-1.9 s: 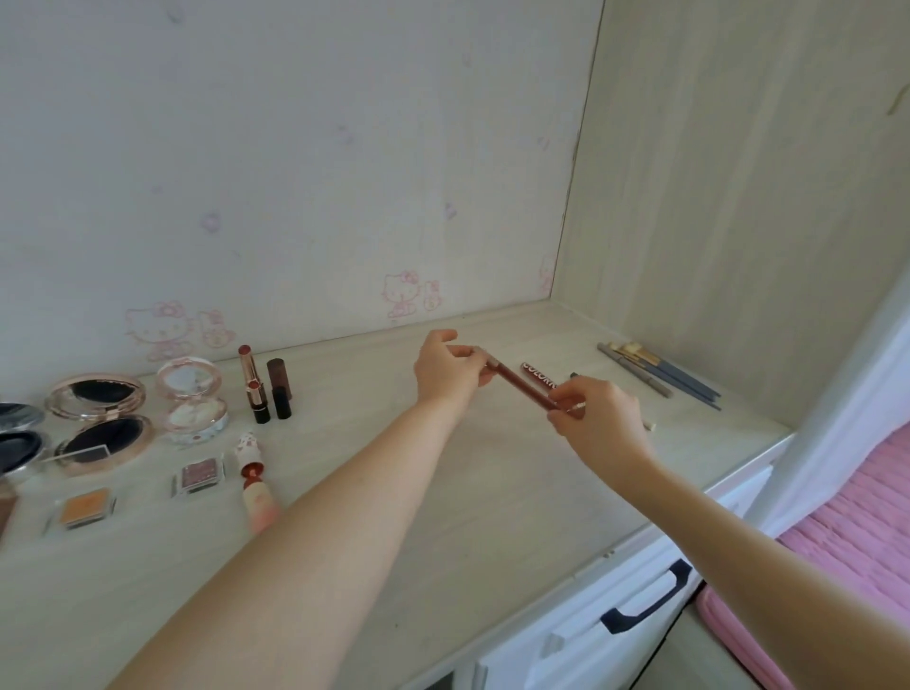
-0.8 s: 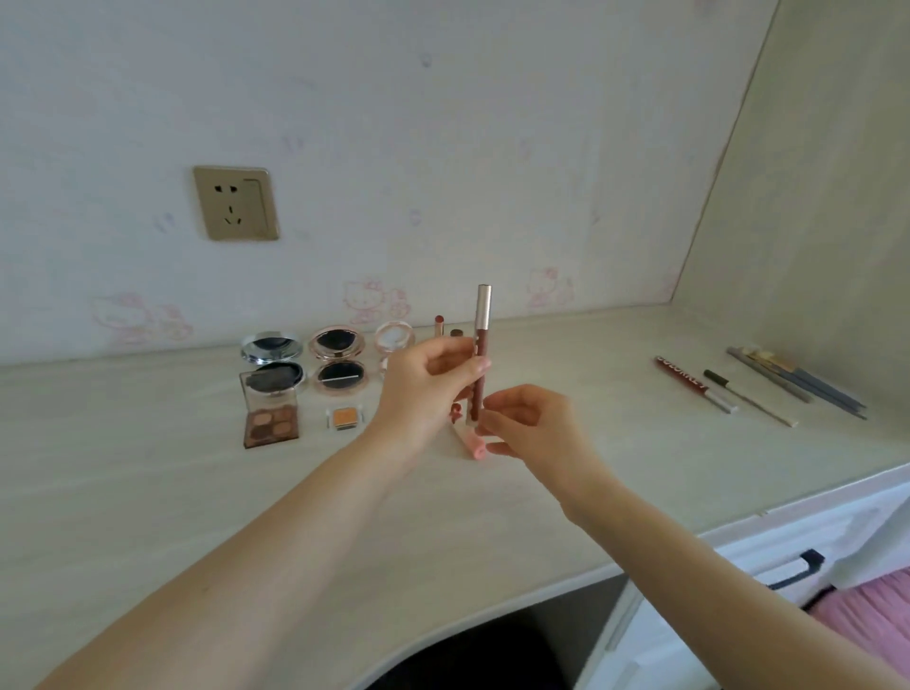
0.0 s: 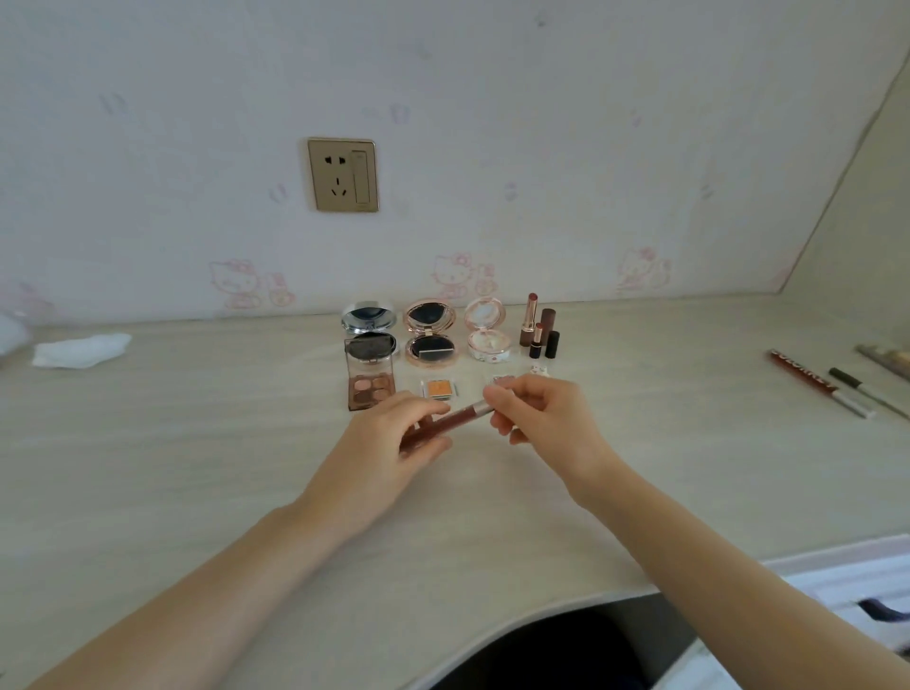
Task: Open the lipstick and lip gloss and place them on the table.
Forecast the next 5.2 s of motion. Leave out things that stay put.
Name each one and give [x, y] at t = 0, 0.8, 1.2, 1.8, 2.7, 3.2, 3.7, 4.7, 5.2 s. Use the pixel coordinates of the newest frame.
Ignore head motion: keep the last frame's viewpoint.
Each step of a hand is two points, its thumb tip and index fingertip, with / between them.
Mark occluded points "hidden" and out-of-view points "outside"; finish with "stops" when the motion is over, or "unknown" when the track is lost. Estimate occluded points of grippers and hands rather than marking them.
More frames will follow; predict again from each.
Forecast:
left hand: [448, 440]/[454, 411] [430, 432]/[435, 433] [423, 430]/[429, 414] [426, 427]/[430, 417] [424, 427]/[430, 415] [422, 426]/[428, 413] stops
right hand: [486, 387]/[485, 402] [491, 403]/[477, 407] [478, 414]/[477, 391] [490, 400]/[475, 421] [486, 405]/[482, 395] [493, 400]/[490, 393] [492, 410]/[490, 397] [502, 396]/[490, 396] [521, 397]/[505, 385]

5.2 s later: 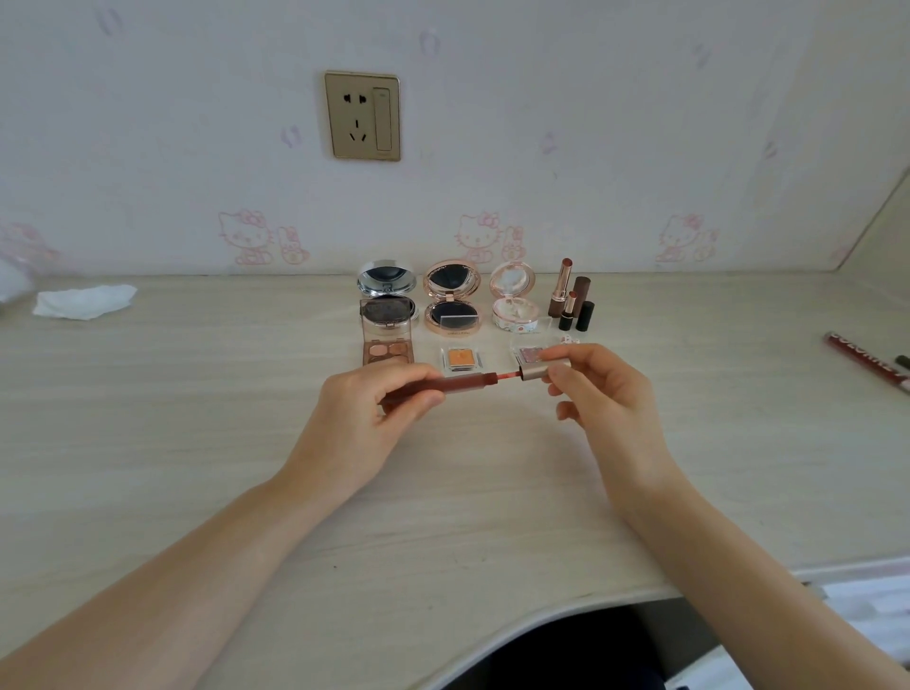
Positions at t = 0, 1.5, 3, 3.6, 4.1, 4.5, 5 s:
brown lip gloss with rose-gold cap: [472, 380] [651, 375] [623, 369] [635, 389] stops
red Colorkey lip gloss with silver cap: [873, 361] [873, 361] [873, 361] [873, 361] [885, 370] [886, 356] [836, 312]
left hand: [439, 394]/[445, 378] [701, 445]/[698, 435] [688, 434]/[686, 438] [811, 384]/[814, 368] [846, 349]/[821, 319] [840, 340]/[845, 306] [800, 327]/[806, 314]
right hand: [554, 370]/[538, 356] [642, 320]/[627, 319] [664, 336]/[650, 336] outside/[904, 374] outside outside outside

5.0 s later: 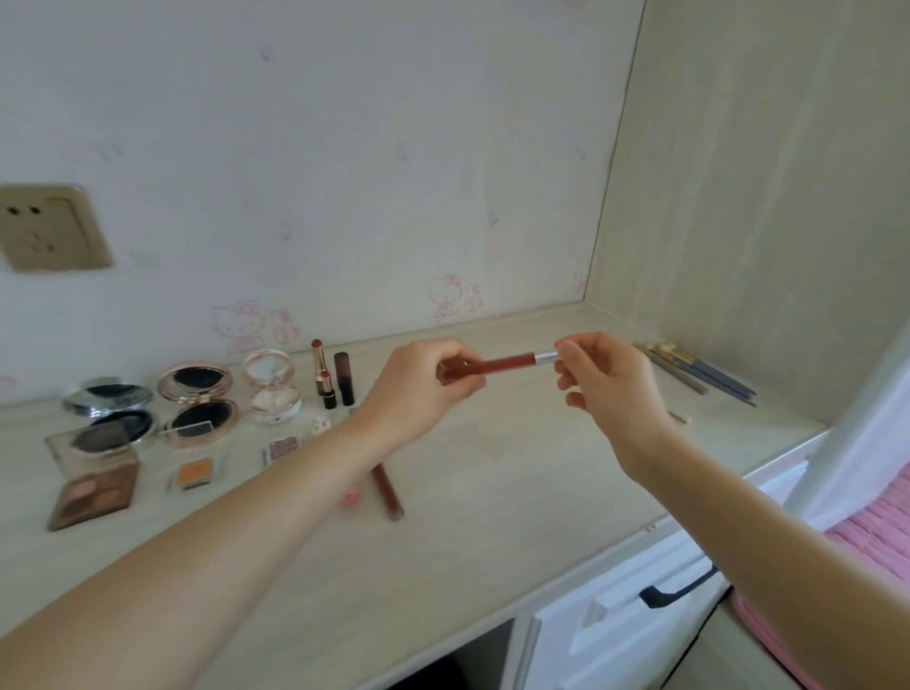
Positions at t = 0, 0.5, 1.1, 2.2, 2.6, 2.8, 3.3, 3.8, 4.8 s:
red Colorkey lip gloss with silver cap: [505, 363] [305, 440] [129, 531] [129, 545] [130, 541] stops
left hand: [483, 381]/[484, 369] [268, 436]/[277, 475] [144, 543]/[128, 537] [140, 551]/[136, 535] [127, 544]/[134, 529] [128, 546]/[135, 531] [126, 542]/[128, 528] stops
right hand: [567, 344]/[557, 347] [351, 415]/[348, 425] [181, 481]/[183, 509] [201, 512]/[200, 487] [206, 516]/[197, 499] [202, 492]/[200, 496] [207, 493]/[199, 499] [213, 500]/[204, 493] [211, 502]/[218, 474]

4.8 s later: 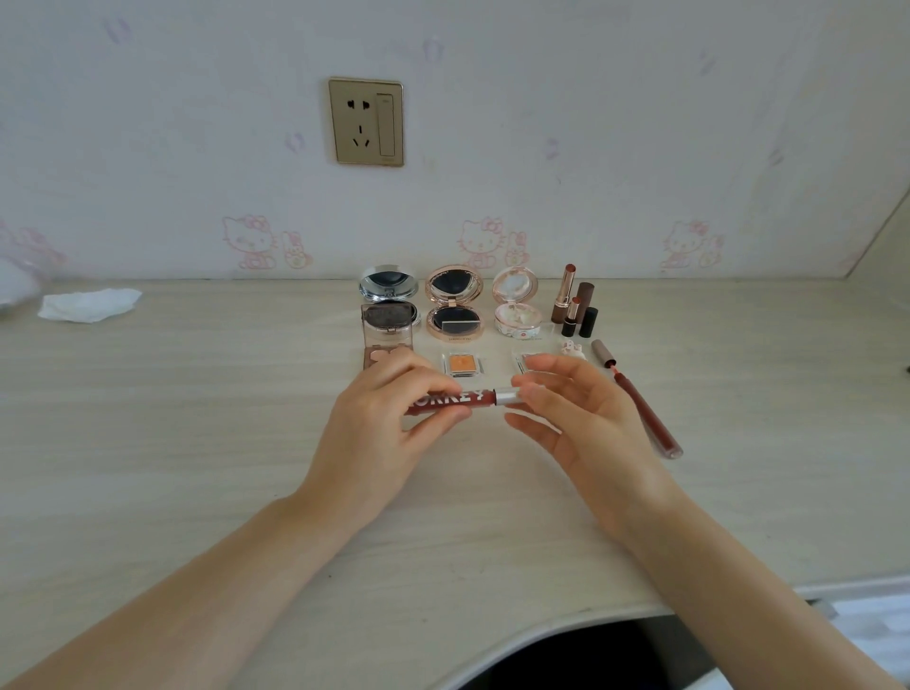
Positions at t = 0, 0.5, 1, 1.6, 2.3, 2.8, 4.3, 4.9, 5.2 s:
red Colorkey lip gloss with silver cap: [472, 398] [473, 399] [477, 390] [518, 382] [712, 397] [712, 406] [651, 378] [662, 374] [662, 374]
left hand: [469, 405]/[458, 392] [471, 405]/[459, 391] [464, 401]/[456, 385] [473, 417]/[491, 400] [732, 487]/[745, 448] [748, 479]/[748, 464] [711, 453]/[705, 428] [822, 399]/[823, 383] [888, 406]/[884, 401]
right hand: [524, 389]/[523, 366] [524, 384]/[518, 367] [537, 383]/[541, 350] [585, 340]/[593, 323] [721, 314]/[724, 301] [701, 352]/[698, 346] [636, 325]/[632, 332] [877, 410]/[851, 389] outside

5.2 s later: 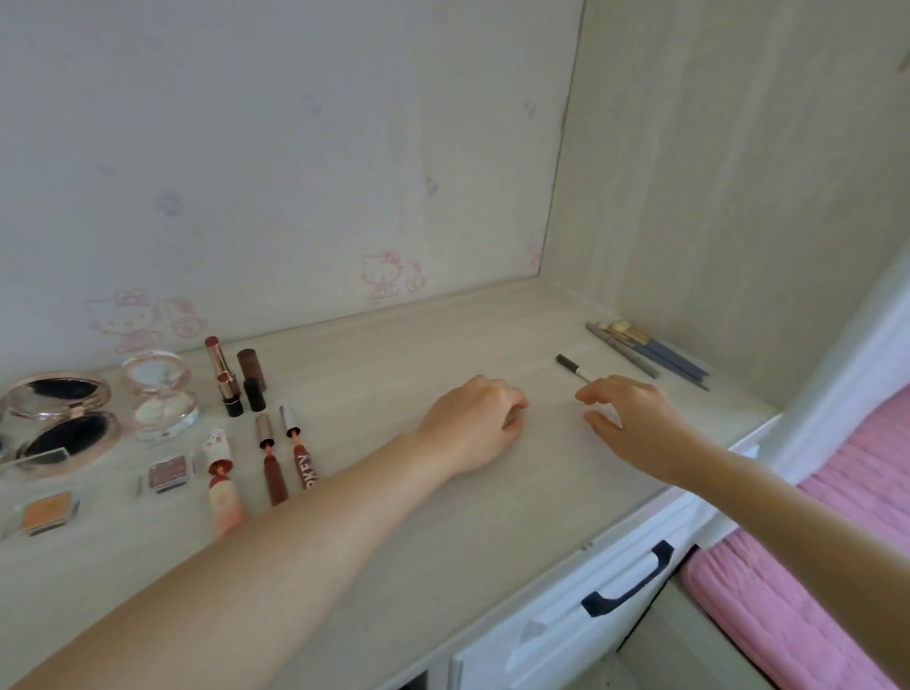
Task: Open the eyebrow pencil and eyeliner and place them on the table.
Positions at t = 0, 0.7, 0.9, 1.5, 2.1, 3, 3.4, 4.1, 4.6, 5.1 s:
gray eyebrow pencil: [621, 350] [624, 348] [622, 353] [556, 363] [554, 344] [284, 446] [138, 545] outside outside outside
gray eyebrow pencil cap: hidden hidden hidden hidden hidden hidden hidden [25, 589] [29, 598] [50, 580]
left hand: [518, 413]/[523, 404] [602, 337]/[610, 330] [597, 340]/[612, 340] [534, 342]/[543, 345] [523, 322]/[528, 321] [217, 457]/[227, 450] [61, 628]/[60, 630] outside outside outside
right hand: [587, 410]/[577, 396] [637, 359]/[637, 356] [634, 360]/[633, 356] [571, 360]/[569, 357] [565, 352]/[567, 345] [365, 448]/[356, 443] [211, 484]/[201, 494] [25, 595]/[56, 578] [31, 610]/[53, 590] [52, 588]/[66, 554]

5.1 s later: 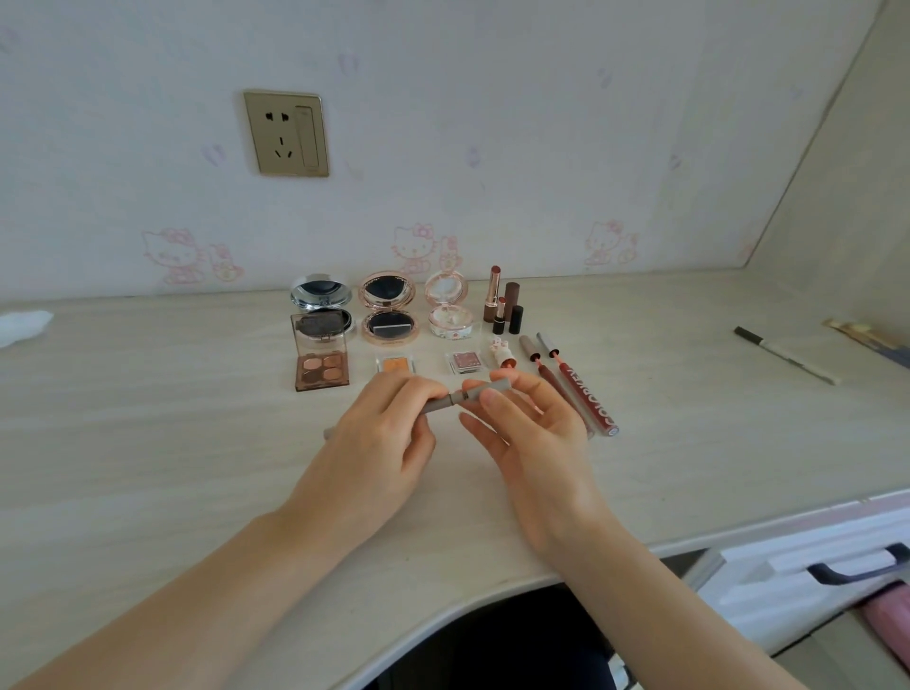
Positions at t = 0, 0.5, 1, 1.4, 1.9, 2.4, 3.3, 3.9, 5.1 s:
gray eyebrow pencil: [405, 413] [424, 403] [506, 428] [584, 389] [590, 406] [575, 398] [565, 372] [552, 357] [535, 371]
gray eyebrow pencil cap: [488, 388] [539, 387] [606, 370] [663, 360] [643, 379] [642, 384] [593, 367] [583, 361] [583, 361]
left hand: [418, 419]/[445, 395] [437, 403]/[444, 376] [545, 393]/[542, 386] [634, 353]/[638, 349] [640, 371]/[614, 359] [648, 416]/[633, 386] [608, 403]/[598, 404] [627, 393]/[598, 383] [759, 344]/[744, 323]
right hand: [484, 395]/[489, 377] [535, 385]/[540, 380] [608, 381]/[611, 368] [658, 366]/[663, 361] [648, 379]/[640, 366] [667, 398]/[635, 371] [606, 373]/[587, 361] [622, 373]/[602, 351] [828, 377]/[804, 360]

